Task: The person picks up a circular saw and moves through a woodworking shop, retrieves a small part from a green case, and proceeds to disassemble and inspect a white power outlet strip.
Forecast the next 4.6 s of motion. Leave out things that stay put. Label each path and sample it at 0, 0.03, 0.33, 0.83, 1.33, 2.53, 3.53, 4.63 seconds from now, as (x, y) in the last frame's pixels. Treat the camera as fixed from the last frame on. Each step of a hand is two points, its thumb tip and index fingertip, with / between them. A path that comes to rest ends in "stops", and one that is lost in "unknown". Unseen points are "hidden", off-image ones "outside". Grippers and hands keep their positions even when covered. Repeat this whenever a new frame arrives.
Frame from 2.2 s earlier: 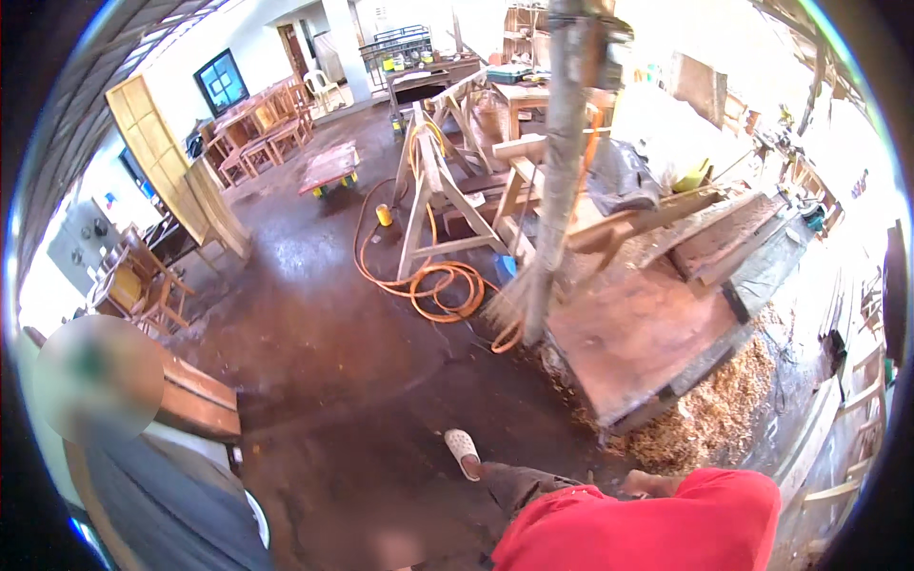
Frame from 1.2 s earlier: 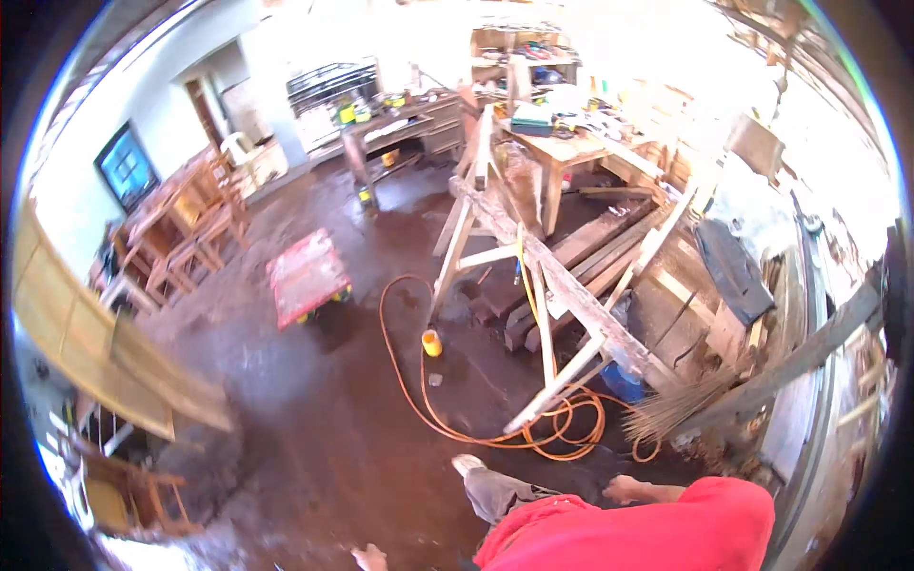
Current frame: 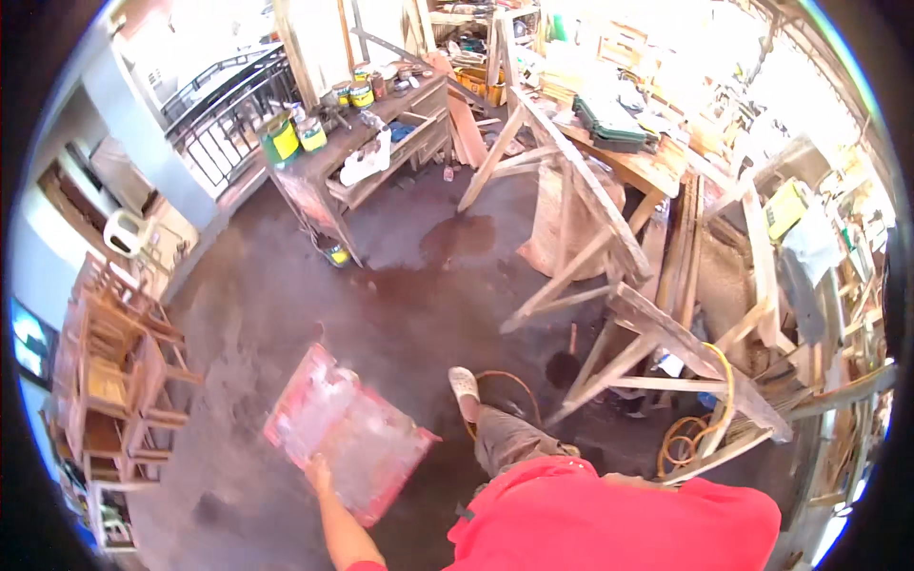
green plastic tool case: (611, 126) (611, 126) (611, 126) (611, 126) (611, 126) (610, 123) (609, 133) (606, 143)
left hand: (325, 468)/(322, 466) (315, 452)/(311, 450) (377, 374)/(386, 382) (386, 221)/(393, 229) (444, 160)/(447, 170) (570, 115)/(570, 117) (576, 143)/(573, 146) (576, 141)/(578, 144)
right hand: (594, 490)/(593, 488) (585, 480)/(585, 479) (533, 344)/(536, 347) (518, 291)/(524, 296) (568, 148)/(580, 137) (650, 118)/(650, 107) (651, 116)/(652, 108) (643, 114)/(646, 106)

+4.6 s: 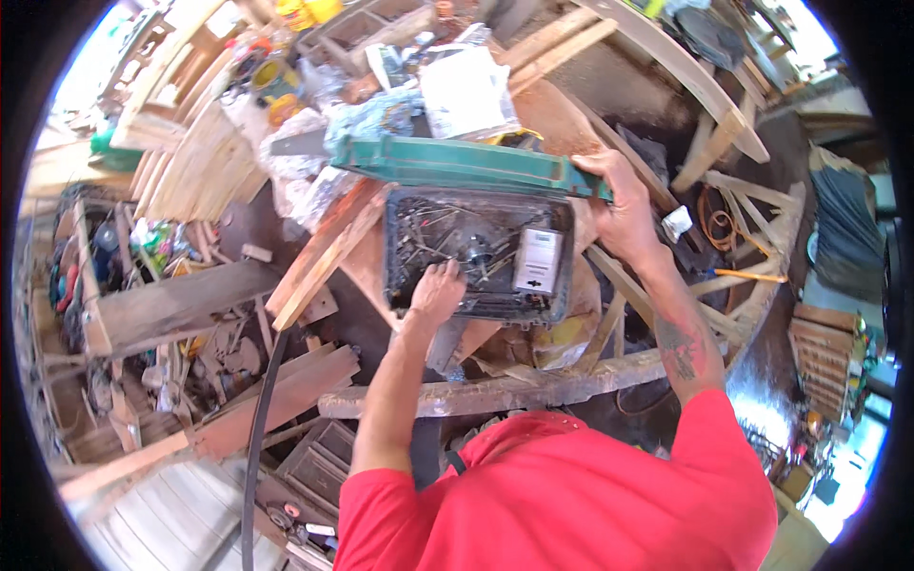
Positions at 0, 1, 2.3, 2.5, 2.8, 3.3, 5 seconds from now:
green plastic tool case: (477, 224) (484, 196) (484, 196) hidden hidden hidden hidden
left hand: (455, 288)/(455, 281) (481, 414)/(478, 404) (693, 458)/(692, 447) (648, 421)/(642, 413) (714, 398)/(706, 395) (794, 331)/(789, 328) (769, 127)/(771, 133)
right hand: (585, 189)/(575, 162) (541, 397)/(538, 371) (665, 488)/(661, 488) (624, 513)/(619, 515) (683, 474)/(678, 476) (823, 387)/(819, 391) (790, 111)/(789, 114)

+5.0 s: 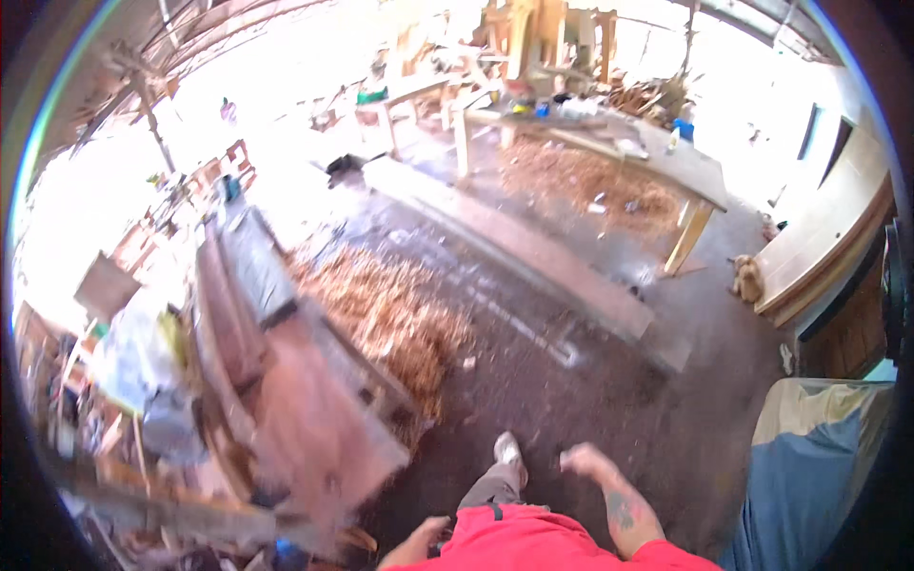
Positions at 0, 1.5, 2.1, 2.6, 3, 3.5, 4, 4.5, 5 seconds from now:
small red-and-black screwdriver: hidden hidden hidden (234, 224) (213, 225) (221, 232) (223, 246) stops
white power outlet strip: hidden (225, 262) (223, 272) (220, 233) (209, 224) (215, 228) (219, 242) stops
left hand: (435, 543)/(439, 552) (339, 248)/(340, 255) (224, 274)/(229, 288) (229, 237)/(224, 244) (220, 229)/(213, 235) (223, 236)/(215, 239) (229, 245)/(224, 253) stops
right hand: (535, 486)/(538, 490) (410, 240)/(413, 241) (333, 203)/(338, 204) (237, 218)/(238, 222) (214, 222)/(216, 225) (221, 231)/(225, 231) (225, 243)/(225, 245) stops

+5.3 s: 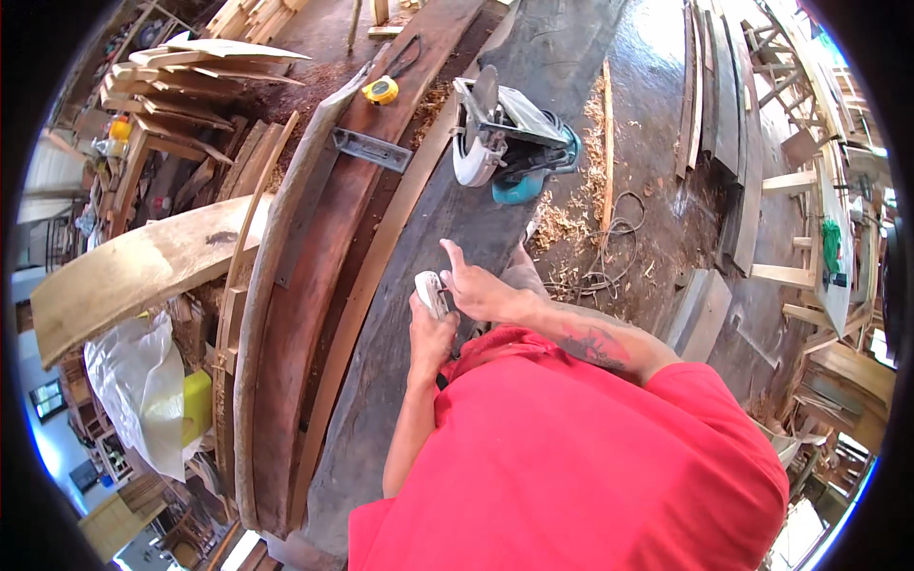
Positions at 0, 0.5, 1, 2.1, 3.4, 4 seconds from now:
small red-and-black screwdriver: (446, 288) (444, 286) (447, 287) (456, 282) (438, 316) (452, 329)
white power outlet strip: (431, 295) (432, 293) (431, 294) (432, 293) (415, 309) (424, 312)
left hand: (453, 315)/(431, 291) (454, 312)/(428, 285) (452, 312)/(429, 287) (454, 310)/(425, 283) (390, 305)/(422, 291) (416, 315)/(431, 296)
right hand: (450, 286)/(444, 249) (445, 283)/(435, 242) (446, 285)/(438, 245) (454, 283)/(456, 280) (446, 313)/(447, 306) (450, 325)/(453, 339)

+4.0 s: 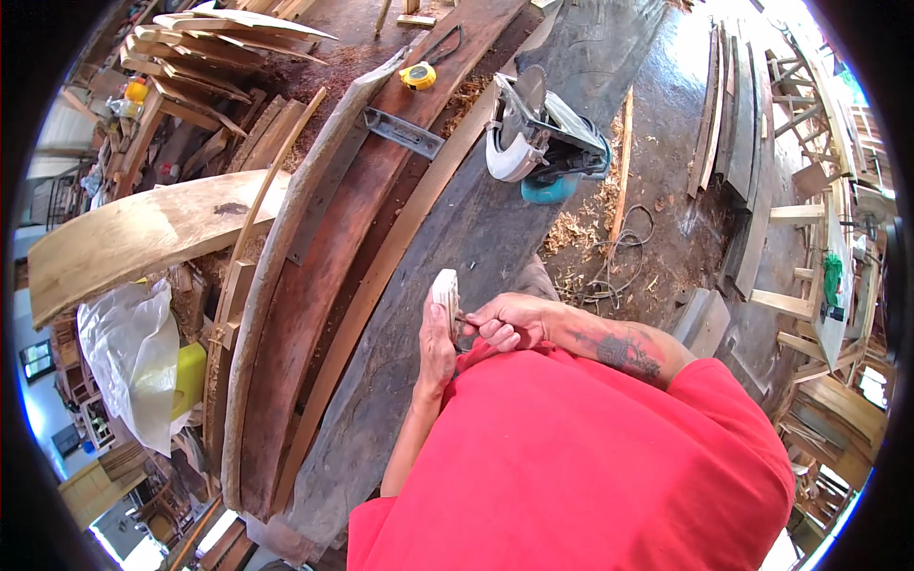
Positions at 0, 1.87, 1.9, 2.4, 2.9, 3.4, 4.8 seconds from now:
small red-and-black screwdriver: (468, 323) (495, 343) (500, 343) hidden hidden hidden hidden
white power outlet strip: (446, 303) (471, 317) (480, 318) (478, 284) (461, 286) (447, 290) (466, 292)
left hand: (435, 304)/(449, 287) (468, 327)/(462, 298) (476, 328)/(469, 299) (471, 274)/(482, 280) (454, 284)/(465, 285) (464, 310)/(448, 297) (483, 295)/(471, 295)
right hand: (466, 318)/(469, 332) (488, 330)/(489, 347) (492, 332)/(493, 348) (513, 312)/(504, 303) (481, 301)/(477, 288) (461, 306)/(449, 286) (490, 292)/(488, 283)

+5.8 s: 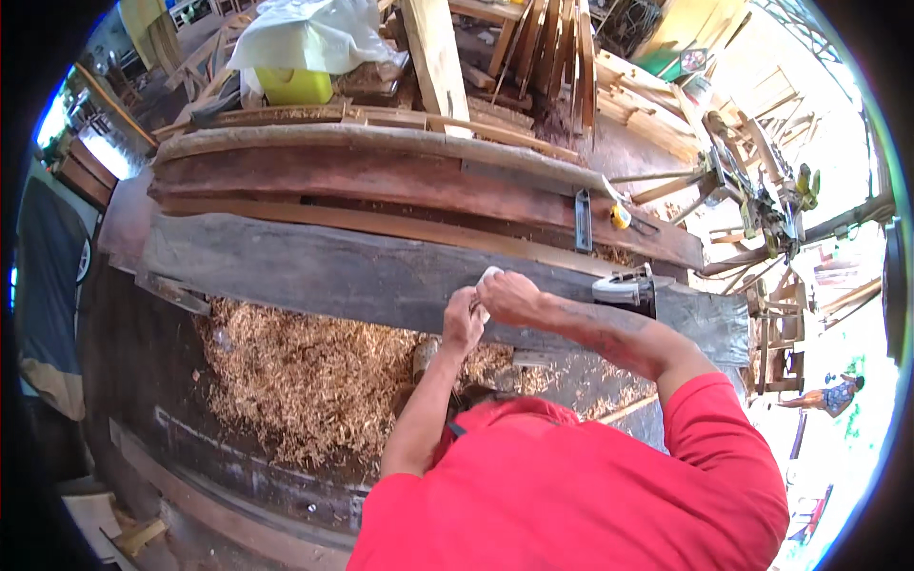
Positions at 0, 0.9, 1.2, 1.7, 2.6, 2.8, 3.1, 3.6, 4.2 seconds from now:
small red-and-black screwdriver: hidden hidden hidden (519, 286) (547, 368) (550, 361) (545, 357) (545, 347) (548, 337)
left hand: (481, 305)/(480, 294) (491, 310)/(486, 298) (483, 311)/(483, 302) (484, 308)/(483, 303) (474, 311)/(469, 304) (475, 312)/(474, 306) (475, 318)/(479, 310) (470, 321)/(476, 313) (484, 310)/(486, 299)
right hand: (490, 300)/(491, 294) (498, 306)/(490, 298) (487, 303)/(500, 302) (524, 302)/(526, 293) (543, 369)/(546, 366) (546, 362)/(549, 360) (543, 359)/(545, 357) (547, 351)/(544, 354) (550, 339)/(548, 343)

